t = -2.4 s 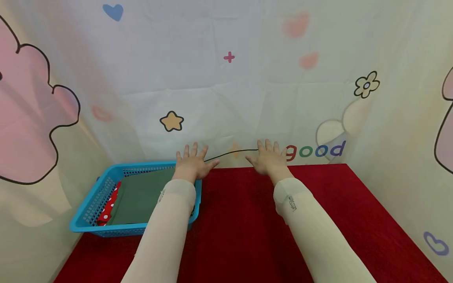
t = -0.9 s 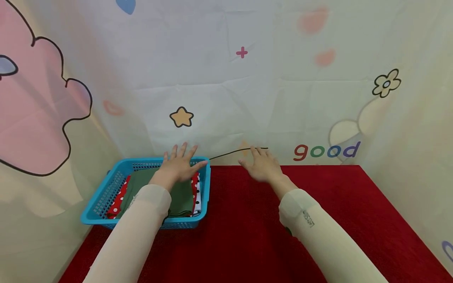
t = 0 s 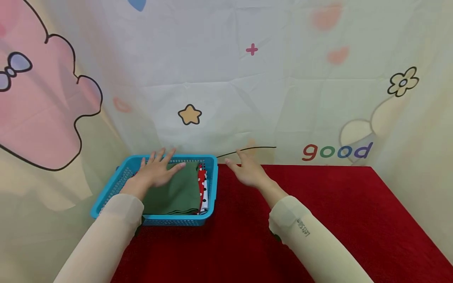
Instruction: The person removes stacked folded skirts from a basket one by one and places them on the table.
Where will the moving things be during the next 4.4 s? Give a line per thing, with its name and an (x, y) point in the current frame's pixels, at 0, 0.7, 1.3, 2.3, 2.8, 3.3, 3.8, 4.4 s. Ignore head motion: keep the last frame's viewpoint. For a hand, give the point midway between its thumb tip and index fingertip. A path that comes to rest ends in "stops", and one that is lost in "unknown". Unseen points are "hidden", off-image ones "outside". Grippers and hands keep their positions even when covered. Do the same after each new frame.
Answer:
left hand: (186, 155) (165, 158) (154, 164) (150, 173) (156, 174) (158, 176) (163, 178) (164, 183)
right hand: (233, 155) (214, 157) (201, 161) (195, 172) (192, 172) (187, 174) (185, 177) (187, 182)

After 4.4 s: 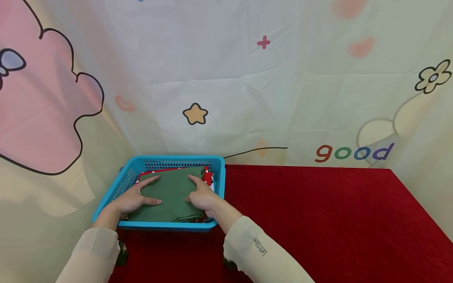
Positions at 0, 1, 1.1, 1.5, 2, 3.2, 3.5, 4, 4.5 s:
folded green skirt: (168, 194) (168, 192) (167, 192) (166, 189) (173, 185) (206, 177) (214, 174) (230, 173) (243, 172)
left hand: (168, 185) (165, 182) (165, 181) (165, 177) (170, 172) (194, 167) (201, 164) (213, 162) (227, 162)
right hand: (192, 184) (192, 182) (192, 181) (195, 177) (202, 172) (234, 168) (243, 167) (257, 166) (271, 167)

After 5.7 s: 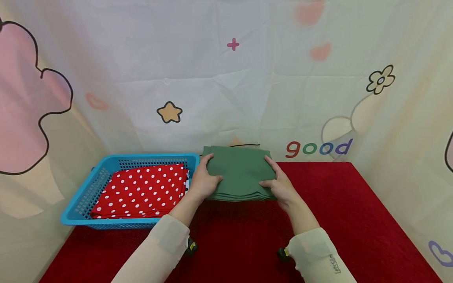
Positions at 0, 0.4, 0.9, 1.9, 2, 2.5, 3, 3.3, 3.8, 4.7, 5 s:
folded green skirt: (238, 173) (241, 178) (241, 183) (238, 189) stops
left hand: (220, 163) (224, 167) (226, 175) (219, 183) (219, 183) (219, 184) (219, 184) (220, 181) (226, 174) (220, 161) (211, 158)
right hand: (262, 167) (265, 170) (266, 176) (260, 184) (260, 184) (260, 185) (261, 186) (263, 186) (268, 179) (253, 168) (245, 166)

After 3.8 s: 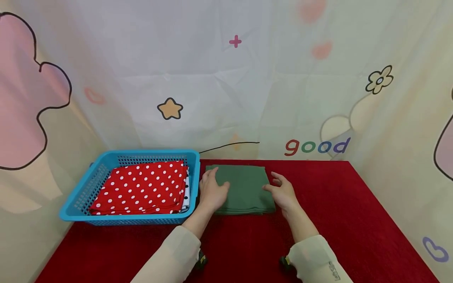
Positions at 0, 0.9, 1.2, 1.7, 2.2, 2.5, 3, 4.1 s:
left hand: (226, 171) (221, 159) (212, 155) (194, 155) (177, 156) (167, 156) (148, 161) (127, 169)
right hand: (267, 176) (253, 166) (246, 163) (232, 160) (219, 160) (212, 161) (200, 162) (177, 171)

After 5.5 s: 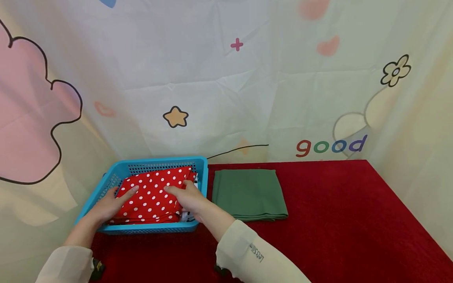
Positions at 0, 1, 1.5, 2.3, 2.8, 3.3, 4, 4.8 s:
folded red skirt with white polka dots: (150, 195) (150, 195) (151, 195) (152, 195) (152, 195) (152, 195) (150, 191) (153, 183)
left hand: (136, 185) (136, 185) (135, 184) (142, 184) (143, 190) (141, 190) (140, 185) (137, 175)
right hand: (179, 183) (182, 178) (179, 178) (177, 176) (180, 184) (180, 185) (181, 181) (185, 172)

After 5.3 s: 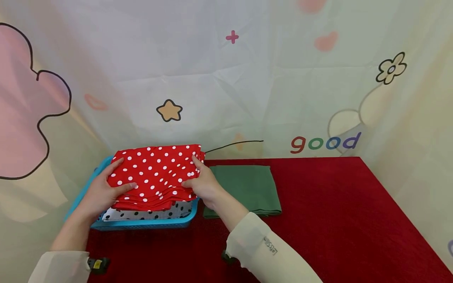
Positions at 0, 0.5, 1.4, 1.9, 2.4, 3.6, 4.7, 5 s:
folded red skirt with white polka dots: (155, 177) (170, 176) (193, 176) (205, 177) (218, 176) (245, 178) (268, 182) (274, 183)
left hand: (138, 169) (151, 169) (172, 167) (183, 167) (195, 168) (220, 169) (241, 174) (247, 175)
right hand: (191, 166) (205, 166) (227, 165) (239, 165) (249, 166) (277, 166) (297, 171) (302, 171)

